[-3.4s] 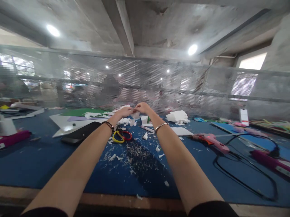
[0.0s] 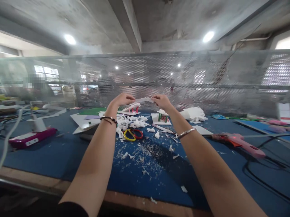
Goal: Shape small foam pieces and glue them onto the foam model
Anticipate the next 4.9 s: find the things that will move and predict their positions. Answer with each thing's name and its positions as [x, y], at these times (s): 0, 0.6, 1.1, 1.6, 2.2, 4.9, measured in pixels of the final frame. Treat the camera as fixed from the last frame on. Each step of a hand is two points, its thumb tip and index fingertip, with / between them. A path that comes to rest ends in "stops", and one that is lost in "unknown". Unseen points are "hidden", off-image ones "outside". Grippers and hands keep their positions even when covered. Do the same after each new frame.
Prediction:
thin white tissue strip: [144, 100] [145, 110] hidden hidden hidden hidden
white tissue scrap: hidden hidden hidden [107, 105] [136, 99] hidden
left hand: [135, 101]/[135, 101] [132, 120]/[131, 119] [125, 108]/[123, 112] [109, 105]/[107, 108] [131, 102]/[131, 104] [125, 117]/[128, 115]
right hand: [152, 99]/[151, 100] [144, 108]/[145, 107] [134, 118]/[134, 117] [134, 113]/[134, 114] [141, 96]/[141, 97] unknown

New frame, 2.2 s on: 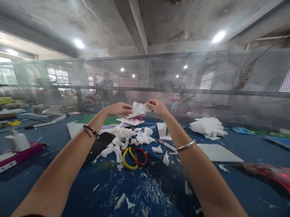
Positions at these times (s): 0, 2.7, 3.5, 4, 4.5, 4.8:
white tissue sheet: hidden hidden hidden [200, 99] [175, 131] [177, 131]
left hand: [133, 113]/[133, 115] [126, 129]/[130, 126] [128, 123]/[132, 124] [146, 125]/[150, 119] [179, 122]/[173, 116] [157, 126]/[157, 129]

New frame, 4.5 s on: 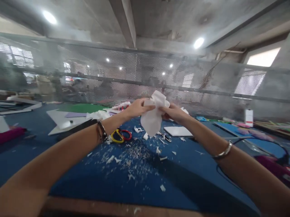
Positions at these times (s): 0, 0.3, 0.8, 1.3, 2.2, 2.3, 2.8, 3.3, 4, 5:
white tissue sheet: [153, 113] [154, 113] [145, 130] [140, 136] [148, 130] [151, 121] [143, 140] [147, 140] [150, 156] [151, 153]
left hand: [155, 105]/[153, 102] [140, 109]/[141, 113] [139, 117]/[141, 121] [138, 118]/[146, 123] unknown
right hand: [159, 108]/[159, 110] [167, 110]/[166, 116] [156, 124]/[154, 124] [147, 143]/[146, 144] [158, 130]/[157, 131] [162, 127]/[161, 126] [159, 160]/[149, 142] [155, 153]/[151, 155] [162, 161]/[169, 169] [163, 159]/[164, 164]

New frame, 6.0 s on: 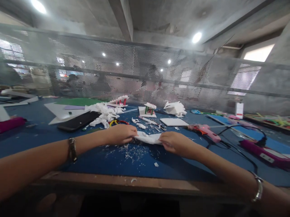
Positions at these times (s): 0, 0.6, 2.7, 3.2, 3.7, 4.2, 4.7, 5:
yellow and red scissors: [118, 122] [118, 122] [118, 123] [139, 120] [163, 117] [157, 125] stops
white tissue sheet: [148, 138] [148, 140] [119, 107] [116, 104] [140, 99] [145, 105] [146, 108] [146, 109]
left hand: [131, 138]/[135, 140] [136, 137]/[135, 138] [121, 111]/[119, 114] [117, 108]/[117, 111] [136, 106]/[138, 108] [143, 110]/[143, 116] [144, 114]/[143, 120] [143, 115]/[141, 122]
right hand: [164, 144]/[160, 146] [160, 138]/[158, 137] [116, 124]/[118, 121] [141, 121]/[146, 119] [156, 114]/[155, 124] [146, 130]/[153, 130] [147, 127]/[159, 132] [147, 126]/[162, 132]

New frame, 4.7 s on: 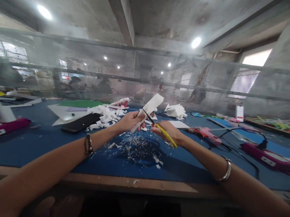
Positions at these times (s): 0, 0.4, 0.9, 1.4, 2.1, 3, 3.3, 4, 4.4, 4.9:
yellow and red scissors: [159, 128] [159, 128] [156, 129] [157, 127] [152, 118] [127, 118] [130, 119] stops
white tissue sheet: [148, 110] [147, 111] [147, 114] [146, 121] [144, 130] [133, 132] [135, 134] [149, 122] [153, 128] [149, 121]
short folded tissue piece: hidden hidden hidden [136, 128] [124, 109] hidden hidden hidden hidden hidden
left hand: [146, 116]/[145, 123] [144, 117]/[142, 124] [146, 121]/[144, 128] [145, 121]/[143, 127] [125, 102]/[127, 105] [118, 118]/[117, 116] [130, 129]/[136, 124] [141, 121]/[133, 131] [154, 120]/[152, 115] [141, 117]/[143, 118]
right hand: [148, 129]/[160, 134] [149, 128]/[163, 134] [148, 133]/[156, 136] [148, 127]/[157, 136] [147, 115]/[153, 122] [134, 134]/[132, 127] [145, 143]/[137, 137] [162, 113]/[167, 118] [154, 113]/[156, 117] [156, 125]/[155, 129]

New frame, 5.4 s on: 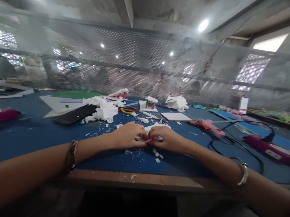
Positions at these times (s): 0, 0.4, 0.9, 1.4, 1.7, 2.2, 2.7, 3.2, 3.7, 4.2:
white tissue sheet: [152, 130] [152, 129] [148, 133] [147, 134] [150, 131] [145, 125] [149, 130] stops
left hand: [147, 145]/[144, 143] [148, 140]/[143, 142] [141, 139]/[142, 139] [144, 141]/[144, 138] [146, 128]/[146, 129] [141, 127]/[143, 128] [141, 145]/[142, 144] [144, 136]/[140, 141] [141, 139]/[136, 140] [137, 139]/[147, 135]
right hand: [149, 142]/[150, 144] [149, 140]/[151, 143] [152, 141]/[149, 140] [150, 136]/[148, 138] [151, 129]/[150, 128] [154, 127]/[150, 129] [153, 149]/[150, 146] [150, 141]/[152, 144] [150, 140]/[153, 142] [155, 145]/[152, 145]

